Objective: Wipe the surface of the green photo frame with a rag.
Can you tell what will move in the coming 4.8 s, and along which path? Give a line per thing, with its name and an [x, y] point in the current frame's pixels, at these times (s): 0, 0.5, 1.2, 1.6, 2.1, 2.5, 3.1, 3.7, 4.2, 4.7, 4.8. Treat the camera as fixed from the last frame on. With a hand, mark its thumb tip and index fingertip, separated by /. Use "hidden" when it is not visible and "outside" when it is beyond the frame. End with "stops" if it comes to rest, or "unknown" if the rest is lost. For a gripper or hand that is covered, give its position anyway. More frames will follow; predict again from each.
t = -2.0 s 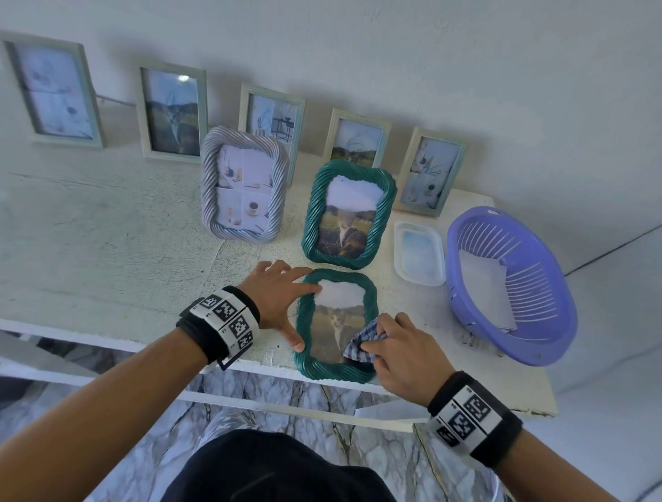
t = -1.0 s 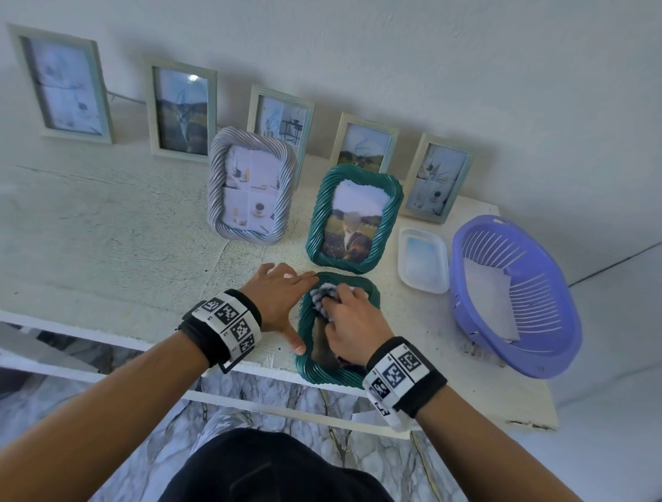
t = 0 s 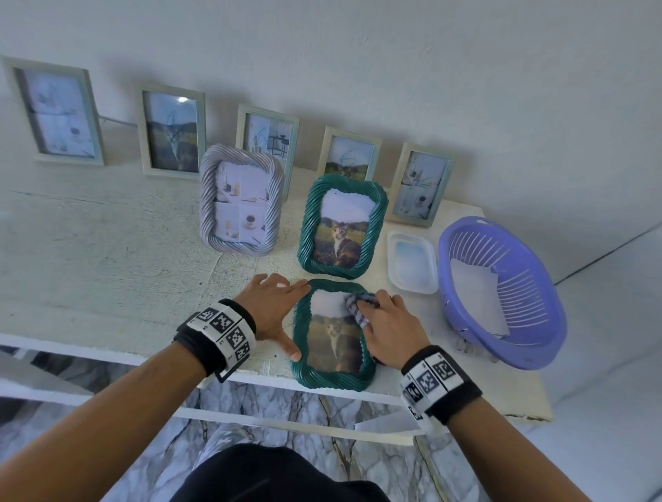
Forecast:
green rope-patterned photo frame: [335, 334] [333, 334] [335, 334] [335, 334] [335, 334] [335, 335] [325, 304] [321, 309] [305, 312] [171, 255] [142, 231]
checkered rag: [361, 306] [324, 339] [370, 316] [411, 243] [411, 262] stops
left hand: [301, 360]/[310, 284] [300, 360]/[310, 284] [302, 359]/[310, 284] [303, 357]/[310, 281] [306, 355]/[309, 291] [321, 344]/[311, 304] [333, 286]/[329, 278] [335, 305]/[311, 264] [245, 257]/[276, 273] [90, 188]/[139, 220] [51, 154]/[113, 201]
right hand: [366, 321]/[360, 305] [337, 353]/[324, 331] [379, 326]/[359, 313] [396, 256]/[405, 246] [370, 294]/[377, 276] [370, 328]/[364, 331] [331, 313]/[335, 296] [361, 308]/[349, 302] [356, 271]/[325, 275] [230, 224]/[220, 222] [197, 204]/[189, 198]

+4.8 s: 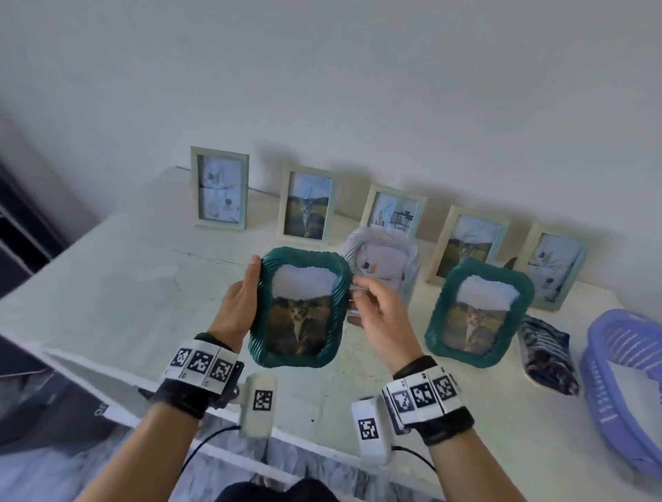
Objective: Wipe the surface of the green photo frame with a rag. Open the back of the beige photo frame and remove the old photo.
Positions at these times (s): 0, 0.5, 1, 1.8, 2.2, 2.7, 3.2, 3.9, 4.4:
green rope-patterned photo frame: [300, 307] [279, 263] [272, 264] stops
beige photo frame: [550, 268] [550, 268] [550, 268] [550, 268] [556, 268] [572, 253] [597, 290] [439, 395] [445, 405]
still-life collage photo: [550, 268] [550, 268] [550, 268] [550, 268] [558, 268] [572, 253] [597, 290] [437, 394] [438, 398]
left hand: [259, 247]/[281, 280] [239, 217]/[254, 240] [228, 239]/[237, 255] [564, 236]/[565, 239] [570, 234]/[561, 242] [573, 227]/[574, 237] [582, 255]/[579, 217] [488, 422]/[416, 326] [495, 433]/[430, 328]
right hand: [357, 289]/[345, 280] [319, 251]/[314, 232] [319, 276]/[320, 259] [633, 266]/[614, 257] [601, 248]/[599, 241] [623, 250]/[611, 234] outside [498, 371]/[462, 361] [472, 365]/[444, 351]

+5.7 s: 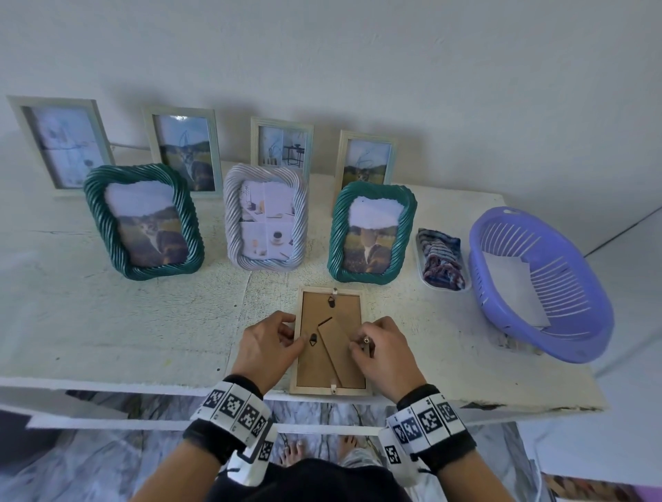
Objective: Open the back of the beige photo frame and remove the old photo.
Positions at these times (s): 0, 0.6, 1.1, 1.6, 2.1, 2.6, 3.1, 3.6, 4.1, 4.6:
brown frame backing board: [331, 341] [331, 341] [331, 341] [331, 341] [331, 341] [331, 341] [333, 343] [349, 339] [409, 352] [413, 352]
right hand: [350, 344]/[354, 342] [360, 335]/[359, 317] [329, 302]/[348, 298] [343, 292]/[354, 299] [334, 370]/[347, 376] [334, 398]/[338, 396] [330, 362]/[337, 340] [344, 349]/[344, 331] [406, 365]/[404, 339] [310, 386]/[329, 309]

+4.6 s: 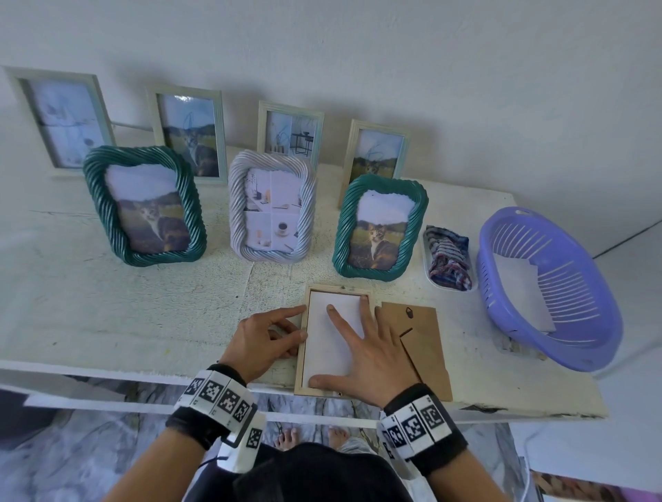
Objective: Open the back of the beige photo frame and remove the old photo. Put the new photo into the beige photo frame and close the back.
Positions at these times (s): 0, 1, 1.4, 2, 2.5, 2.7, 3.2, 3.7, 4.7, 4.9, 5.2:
still-life collage photo: [334, 341] [345, 333] [355, 328] [387, 329] [516, 382] [538, 392] [567, 365] [552, 367] [520, 355] stops
cat photo with white back: [522, 292] [522, 292] [522, 292] [522, 292] [522, 292] [522, 292] [522, 292] [522, 292] [516, 296] [516, 294] [559, 264]
purple plastic basket: [549, 288] [549, 288] [549, 288] [549, 288] [549, 288] [550, 289] [563, 276] [547, 289] stops
left hand: [305, 334]/[305, 308] [319, 318]/[311, 286] [323, 313]/[327, 308] [356, 308]/[369, 303] [501, 321]/[510, 288] [517, 329]/[519, 304] [543, 302]/[522, 288] [515, 326]/[507, 312] [538, 327]/[519, 316] [539, 327]/[519, 317] [530, 313]/[519, 288]
right hand: [311, 382]/[333, 304] [317, 372]/[346, 292] [377, 330]/[386, 288] [409, 352]/[410, 323] [523, 404]/[520, 379] [540, 413]/[536, 389] [574, 379]/[563, 359] [569, 356]/[566, 354] [511, 293]/[511, 275] [507, 275]/[507, 246] [569, 232]/[547, 226]

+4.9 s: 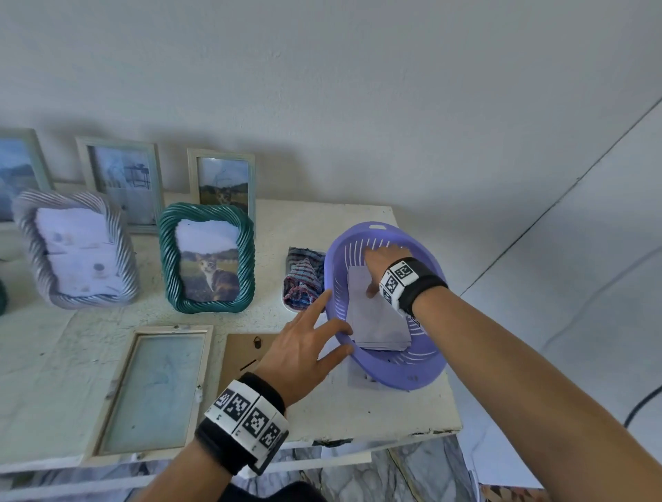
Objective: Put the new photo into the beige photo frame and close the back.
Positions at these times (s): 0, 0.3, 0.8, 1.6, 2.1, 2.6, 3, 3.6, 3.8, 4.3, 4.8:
brown frame backing board: [248, 373] [248, 373] [248, 373] [248, 373] [248, 373] [246, 386] [203, 384] [151, 391] stops
cat photo with white back: [378, 308] [381, 275] [219, 332] [149, 385] [150, 391] [143, 393] [143, 393] hidden hidden hidden hidden
left hand: [352, 346]/[350, 335] [333, 334]/[334, 306] [188, 318]/[196, 315] [121, 381]/[117, 369] [124, 391]/[129, 355] [107, 404]/[113, 379] [106, 404]/[110, 383] stops
right hand: [371, 289]/[371, 260] [391, 241]/[375, 238] [259, 280]/[256, 254] [186, 379]/[195, 376] [183, 382]/[185, 358] [232, 394]/[260, 363] [191, 392]/[219, 370] [137, 401]/[169, 376] [198, 388]/[188, 373] [198, 400]/[191, 389] [181, 391]/[198, 387]

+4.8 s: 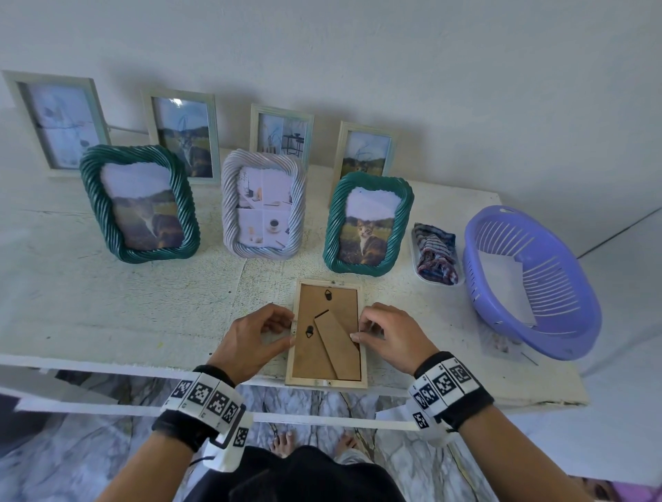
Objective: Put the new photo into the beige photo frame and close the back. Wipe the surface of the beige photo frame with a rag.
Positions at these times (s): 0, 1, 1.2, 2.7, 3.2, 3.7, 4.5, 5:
checkered rag: [435, 254] [435, 254] [435, 254] [435, 254] [435, 254] [435, 254] [432, 237] [428, 245]
beige photo frame: [328, 333] [328, 334] [328, 334] [326, 333] [352, 318] [384, 322] [316, 305] [311, 300]
brown frame backing board: [328, 333] [328, 333] [328, 333] [326, 333] [359, 321] hidden hidden hidden
cat photo with white back: hidden hidden hidden hidden hidden [387, 321] [316, 304] [309, 298]
left hand: [294, 339]/[293, 321] [297, 337]/[298, 320] [295, 336]/[298, 319] [299, 335]/[299, 308] [320, 288]/[331, 273] [346, 303]/[344, 284] [286, 281]/[282, 251] [278, 276]/[273, 244]
right hand: [352, 336]/[365, 335] [351, 305]/[347, 277] [351, 304]/[343, 282] [322, 364]/[336, 311] [378, 317]/[372, 294] [423, 323]/[418, 304] [420, 242]/[422, 237] [434, 250]/[429, 234]

